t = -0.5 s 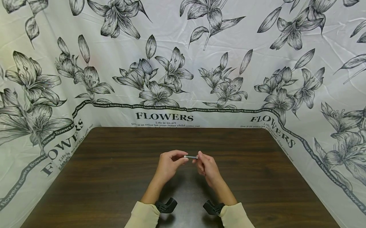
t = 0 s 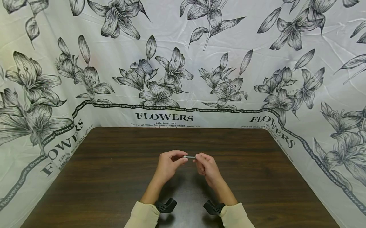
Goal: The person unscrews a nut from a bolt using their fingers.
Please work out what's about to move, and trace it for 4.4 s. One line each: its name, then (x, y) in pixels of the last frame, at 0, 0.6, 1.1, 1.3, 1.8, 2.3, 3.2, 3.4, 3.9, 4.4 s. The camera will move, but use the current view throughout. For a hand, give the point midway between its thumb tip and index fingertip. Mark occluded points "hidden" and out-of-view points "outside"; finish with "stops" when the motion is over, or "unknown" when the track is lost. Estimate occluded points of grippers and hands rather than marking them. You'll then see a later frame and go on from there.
silver metal bolt: (190, 157) (189, 156) (189, 156) (188, 156) (189, 156) (188, 156) (187, 157) (187, 159) (184, 169) (184, 170)
small metal nut: (196, 158) (195, 156) (195, 155) (195, 156) (195, 156) (194, 156) (194, 157) (194, 159) (194, 168) (192, 169)
left hand: (183, 158) (181, 157) (182, 158) (182, 158) (181, 158) (181, 158) (180, 159) (179, 161) (178, 168) (177, 171)
right hand: (191, 160) (189, 158) (189, 157) (189, 157) (189, 157) (189, 157) (189, 158) (189, 161) (189, 169) (187, 169)

